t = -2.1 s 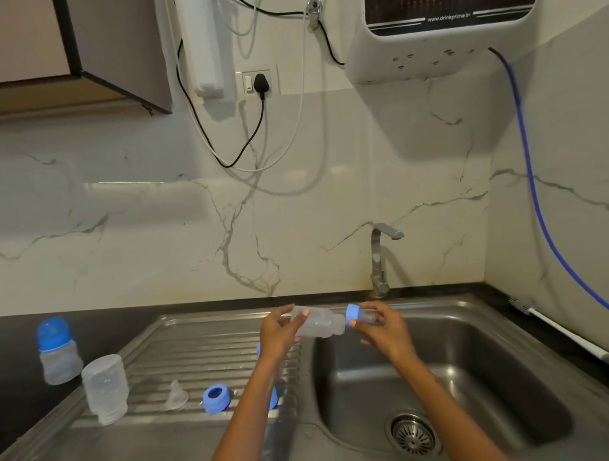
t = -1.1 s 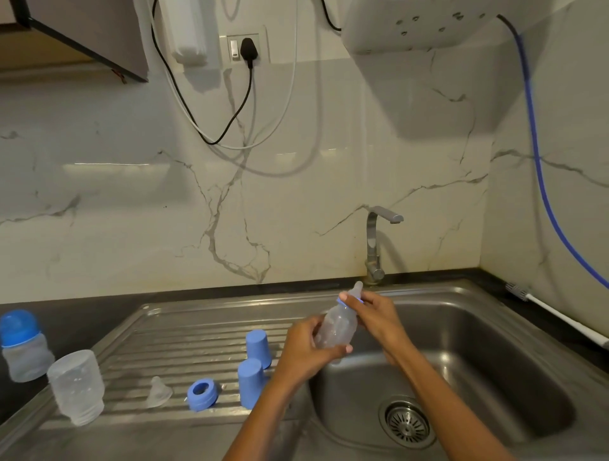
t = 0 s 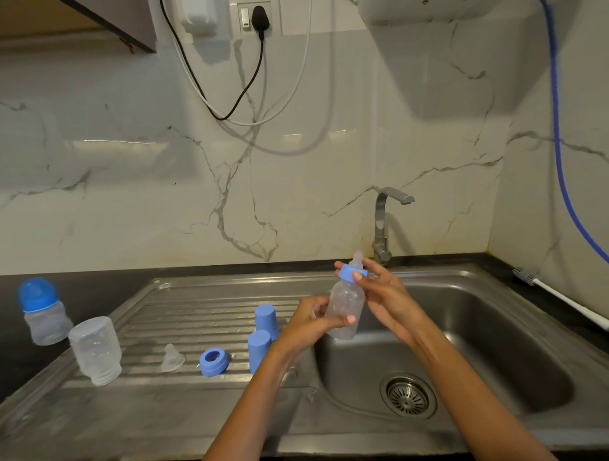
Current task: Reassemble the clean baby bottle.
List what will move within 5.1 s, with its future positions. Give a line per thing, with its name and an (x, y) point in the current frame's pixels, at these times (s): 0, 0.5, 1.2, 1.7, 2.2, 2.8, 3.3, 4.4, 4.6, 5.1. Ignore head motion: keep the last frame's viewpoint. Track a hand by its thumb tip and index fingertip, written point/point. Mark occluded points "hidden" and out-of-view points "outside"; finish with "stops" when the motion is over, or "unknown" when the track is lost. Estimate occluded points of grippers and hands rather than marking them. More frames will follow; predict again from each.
clear baby bottle: (344, 308) (345, 311) (341, 316) (348, 319) (340, 308) (336, 307) (242, 275) (276, 289) (271, 287) (263, 283)
blue collar with fitted nipple: (353, 274) (356, 281) (350, 281) (358, 284) (353, 282) (351, 279) (264, 257) (299, 276) (292, 273) hidden
light blue bottle cap: (266, 320) (266, 320) (266, 320) (266, 320) (266, 320) (266, 320) (266, 320) (321, 262) (304, 260) (285, 246)
left hand: (354, 316)/(352, 299) (357, 318)/(353, 303) (352, 317)/(356, 306) (359, 319)/(362, 309) (356, 314)/(348, 301) (349, 315)/(343, 296) (261, 286)/(250, 262) (294, 299)/(280, 273) (290, 295)/(276, 269) (281, 284)/(260, 263)
right hand: (353, 275)/(350, 259) (341, 283)/(341, 268) (354, 281)/(339, 267) (354, 282)/(341, 266) (342, 278)/(342, 273) (346, 284)/(347, 262) (306, 293)/(310, 273) (338, 258)/(338, 245) (319, 252)/(318, 238) (291, 241)/(292, 224)

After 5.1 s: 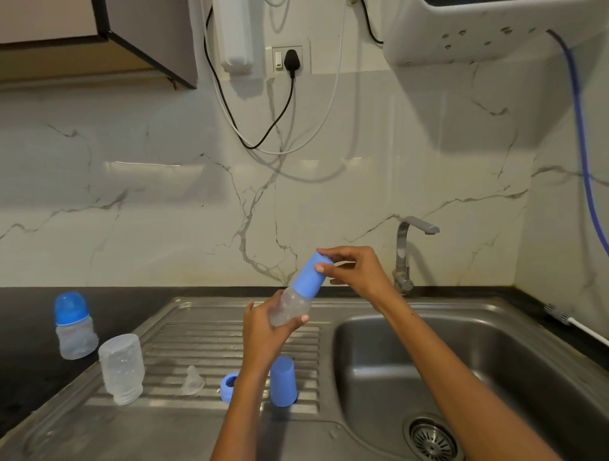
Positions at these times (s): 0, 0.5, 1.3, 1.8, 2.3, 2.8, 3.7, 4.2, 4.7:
clear baby bottle: (289, 309) (281, 306) (54, 317) (30, 370) stops
light blue bottle cap: (314, 273) (301, 269) (51, 260) (22, 322) stops
clear silicone nipple: (192, 381) (192, 381) (192, 381) (192, 381) (192, 381) (192, 381) (194, 354) (313, 317) (327, 315)
blue screw collar: (230, 387) (230, 387) (230, 387) (230, 387) (230, 387) (230, 387) (234, 346) (346, 333) (339, 318)
left hand: (305, 310)/(285, 288) (299, 307)/(278, 292) (81, 306)/(42, 306) (55, 363)/(6, 361) (43, 365)/outside (144, 382)/(134, 370) (199, 350)/(193, 349) (314, 317)/(310, 313) (328, 312)/(325, 309)
right hand: (318, 267)/(318, 250) (302, 261)/(313, 249) (205, 294)/(203, 299) (191, 311)/(192, 313) (193, 315)/(194, 314) (198, 329)/(198, 333) (234, 353)/(226, 326) (342, 335)/(343, 328) (339, 324)/(342, 304)

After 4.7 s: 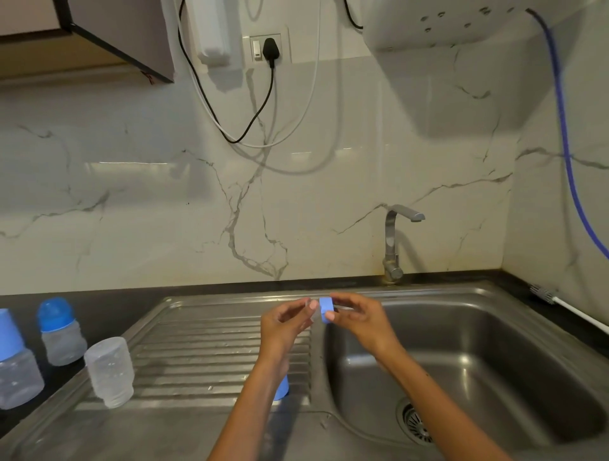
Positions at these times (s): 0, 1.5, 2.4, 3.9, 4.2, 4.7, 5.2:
clear silicone nipple: (315, 307) (322, 304) (320, 309) (321, 308) (322, 305) (320, 307) (246, 308)
blue screw collar: (326, 309) (310, 306) (309, 311) (308, 311) (306, 310) (306, 310) (226, 311)
left hand: (315, 304)/(312, 301) (315, 303)/(317, 295) (312, 304)/(317, 300) (308, 303)/(314, 301) (308, 301)/(312, 299) (304, 299)/(307, 302) (162, 317)/(162, 308)
right hand: (327, 315)/(329, 295) (328, 305)/(324, 301) (323, 314)/(322, 304) (321, 312)/(318, 297) (322, 319)/(320, 293) (307, 322)/(309, 296) (228, 327)/(233, 305)

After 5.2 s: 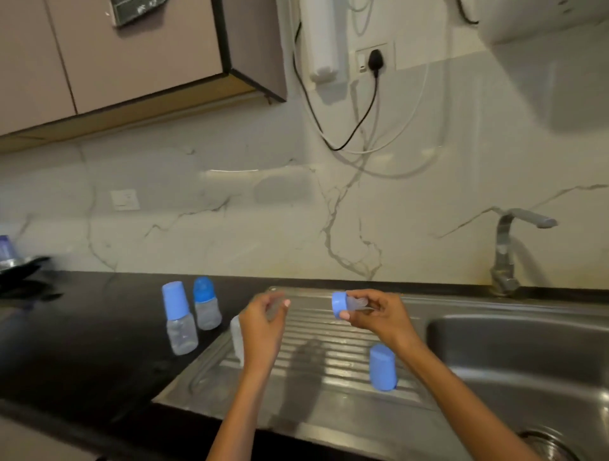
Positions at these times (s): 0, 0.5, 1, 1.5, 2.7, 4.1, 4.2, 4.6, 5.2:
clear baby bottle: (237, 339) (243, 343) (341, 292) (432, 298) (464, 329) (459, 324) (457, 324) (477, 334) (458, 337)
clear silicone nipple: (356, 303) (343, 314) (425, 305) (490, 306) (475, 281) (477, 279) (472, 278) (483, 284) (482, 292)
blue screw collar: (340, 304) (327, 316) (407, 304) (471, 302) (471, 295) (470, 292) (467, 291) (481, 297) (474, 306)
left hand: (286, 303)/(285, 295) (256, 330)/(235, 317) (337, 283)/(319, 280) (426, 292)/(407, 286) (479, 340)/(468, 321) (472, 330)/(467, 315) (469, 331)/(465, 316) (484, 334)/(489, 328) (478, 341)/(470, 324)
right hand: (340, 318)/(344, 300) (328, 327)/(333, 306) (409, 316)/(413, 298) (469, 307)/(476, 297) (474, 296)/(470, 282) (479, 294)/(466, 283) (480, 297)/(466, 282) (487, 300)/(471, 284) (477, 311)/(468, 289)

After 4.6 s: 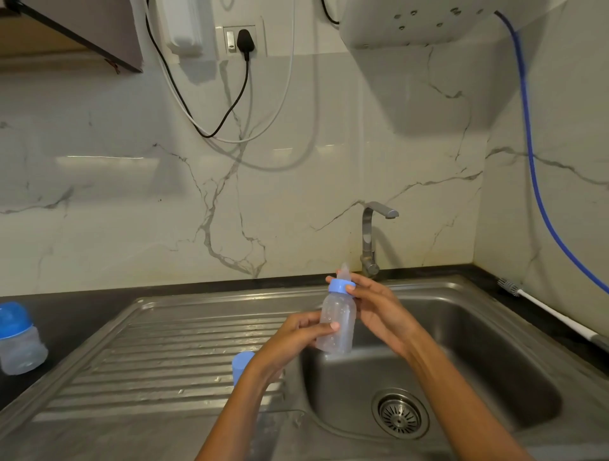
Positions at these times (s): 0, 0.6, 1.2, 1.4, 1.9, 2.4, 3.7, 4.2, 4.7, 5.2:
clear baby bottle: (337, 322) (323, 328) (289, 298) (227, 300) (227, 312) (258, 323) (274, 322) (268, 318) (264, 313) (106, 346)
clear silicone nipple: (344, 273) (341, 281) (319, 274) (256, 274) (257, 288) (291, 306) hidden hidden hidden hidden
blue screw collar: (342, 286) (334, 295) (306, 282) (245, 282) (245, 299) (279, 314) (294, 318) (287, 311) (280, 296) (108, 312)
light blue bottle cap: (243, 368) (243, 368) (243, 368) (243, 368) (248, 373) (310, 303) (310, 313) (303, 305) (290, 284) (89, 290)
left hand: (340, 323)/(347, 315) (337, 330)/(333, 313) (302, 311)/(285, 281) (246, 313)/(229, 286) (243, 326)/(225, 300) (270, 344)/(259, 314) (288, 341)/(278, 301) (282, 337)/(272, 303) (284, 327)/(263, 300) (129, 338)/(102, 326)
right hand: (345, 288)/(335, 274) (335, 300)/(332, 279) (305, 286)/(325, 276) (272, 320)/(280, 307) (251, 372)/(246, 348) (319, 300)/(322, 284) (308, 300)/(318, 310) (310, 309)/(315, 290) (304, 288)/(305, 293) (209, 306)/(203, 320)

